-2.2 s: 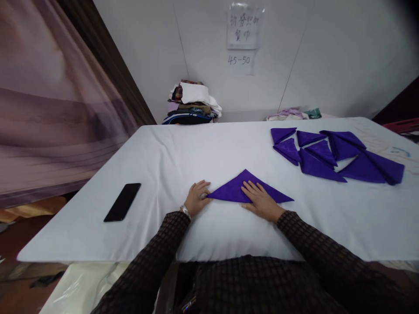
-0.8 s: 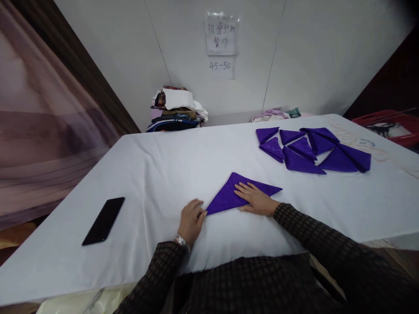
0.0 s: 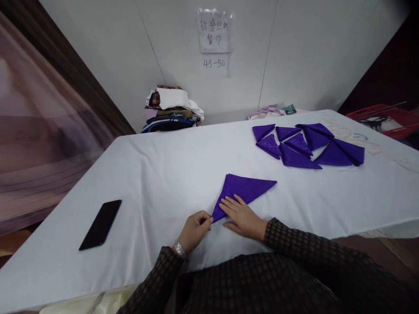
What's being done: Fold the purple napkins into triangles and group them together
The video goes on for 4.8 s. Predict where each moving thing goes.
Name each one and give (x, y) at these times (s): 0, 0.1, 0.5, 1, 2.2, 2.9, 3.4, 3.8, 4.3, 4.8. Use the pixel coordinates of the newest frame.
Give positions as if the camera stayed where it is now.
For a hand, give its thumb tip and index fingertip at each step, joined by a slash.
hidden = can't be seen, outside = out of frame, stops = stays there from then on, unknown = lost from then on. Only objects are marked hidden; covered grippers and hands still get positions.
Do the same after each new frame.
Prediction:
purple napkin: (239, 191) (239, 193) (238, 198) (246, 199) (246, 198) (246, 198) (245, 198) (245, 198) (243, 197) (240, 197)
left hand: (213, 219)/(210, 226) (216, 220)/(213, 228) (224, 201)/(230, 203) (231, 200)/(231, 192) (228, 194)/(229, 188) (228, 193)/(227, 186) (226, 192)/(226, 187) (225, 191)/(224, 186) (223, 190)/(222, 185) (219, 187)/(218, 183)
right hand: (225, 226)/(219, 206) (223, 227)/(217, 210) (232, 223)/(224, 223) (255, 190)/(253, 192) (259, 184)/(262, 187) (260, 181)/(264, 187) (260, 182)/(262, 186) (262, 182)/(263, 186) (259, 182)/(253, 182) (260, 184)/(254, 184)

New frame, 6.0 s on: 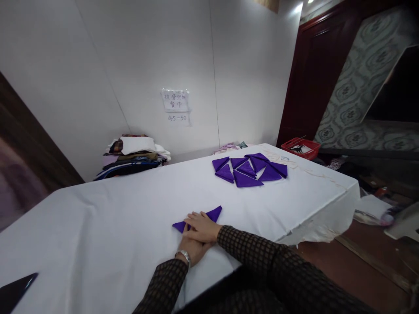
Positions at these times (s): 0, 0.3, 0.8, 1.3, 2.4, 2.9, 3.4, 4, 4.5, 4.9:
left hand: (213, 239)/(212, 223) (214, 241)/(207, 220) (202, 220)/(203, 217) (178, 224)/(178, 215) (174, 214)/(172, 207) (183, 218)/(182, 210) (174, 212)/(175, 207) (177, 216)/(174, 209) (188, 214)/(187, 207) (172, 213)/(170, 208)
right hand: (182, 238)/(180, 224) (197, 220)/(200, 208) (202, 219)/(203, 207) stops

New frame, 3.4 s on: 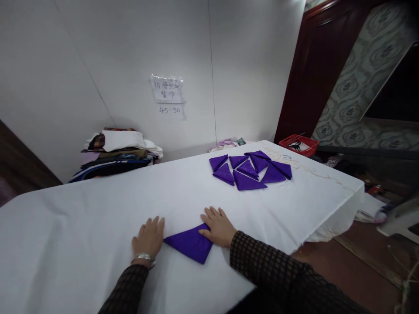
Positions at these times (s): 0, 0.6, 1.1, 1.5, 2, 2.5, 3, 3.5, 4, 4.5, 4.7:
left hand: (166, 224)/(167, 217) (169, 228)/(166, 218) (182, 226)/(181, 215) (163, 224)/(162, 217) (196, 233)/(194, 221) (197, 232)/(195, 220) (195, 235)/(195, 221) (198, 232)/(196, 221) (197, 233)/(196, 220) (169, 233)/(164, 225) (160, 236)/(161, 231)
right hand: (200, 233)/(201, 216) (200, 233)/(201, 216) (199, 233)/(201, 216) (200, 232)/(201, 216) (201, 231)/(202, 216) (215, 218)/(217, 204) (190, 255)/(189, 226) (217, 227)/(215, 212) (194, 242)/(193, 222) unknown

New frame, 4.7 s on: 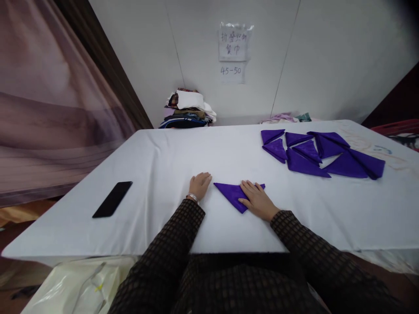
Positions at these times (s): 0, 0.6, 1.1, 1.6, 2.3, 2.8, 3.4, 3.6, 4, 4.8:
purple napkin: (240, 194) (240, 196) (241, 195) (240, 195) (240, 196) (241, 196) (240, 182) (239, 186) stops
left hand: (210, 178)/(210, 176) (216, 186)/(217, 187) (215, 185)/(216, 187) (241, 201)/(242, 189) (243, 206)/(245, 191) (234, 209)/(241, 192) (232, 179)/(232, 181) (227, 180)/(226, 178) (244, 202)/(244, 186) (244, 202)/(242, 186)
right hand: (239, 200)/(239, 185) (241, 197)/(241, 184) (259, 186)/(256, 185) (261, 187)/(257, 186) (246, 199)/(246, 184) (259, 200)/(253, 184) (257, 192)/(254, 194) (257, 192)/(259, 195) (259, 194)/(265, 196) (246, 204)/(246, 186)

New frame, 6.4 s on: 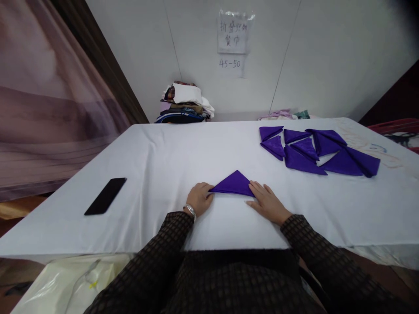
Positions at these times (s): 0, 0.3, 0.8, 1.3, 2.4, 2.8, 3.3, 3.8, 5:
left hand: (212, 194)/(215, 188) (211, 190)/(214, 190) (235, 192)/(238, 180) (243, 196)/(243, 180) (241, 195)/(243, 180) unknown
right hand: (248, 203)/(247, 186) (248, 202)/(247, 185) (246, 202)/(246, 184) (249, 203)/(247, 185) (238, 195)/(239, 176) unknown

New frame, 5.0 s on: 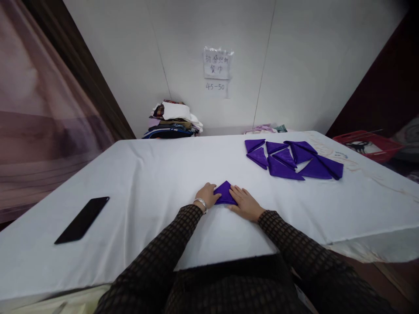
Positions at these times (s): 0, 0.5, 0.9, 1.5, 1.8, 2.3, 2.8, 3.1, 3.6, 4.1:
purple napkin: (225, 194) (226, 194) (231, 193) (230, 206) (230, 209) stops
left hand: (220, 193)/(216, 188) (221, 194)/(215, 195) (224, 192)/(219, 192) (211, 210)/(219, 209) (215, 215)/(224, 207) (229, 222)/(230, 206) (229, 222)/(230, 206) (229, 223)/(230, 206) (230, 224)/(231, 209) (230, 225)/(232, 209)
right hand: (228, 207)/(228, 190) (233, 197)/(233, 183) (235, 196)/(230, 182) (245, 206)/(238, 208) (246, 209)/(237, 209) (241, 218)/(232, 206) (255, 198)/(249, 192) (255, 199)/(248, 195) (253, 202)/(245, 196) (235, 225)/(230, 206)

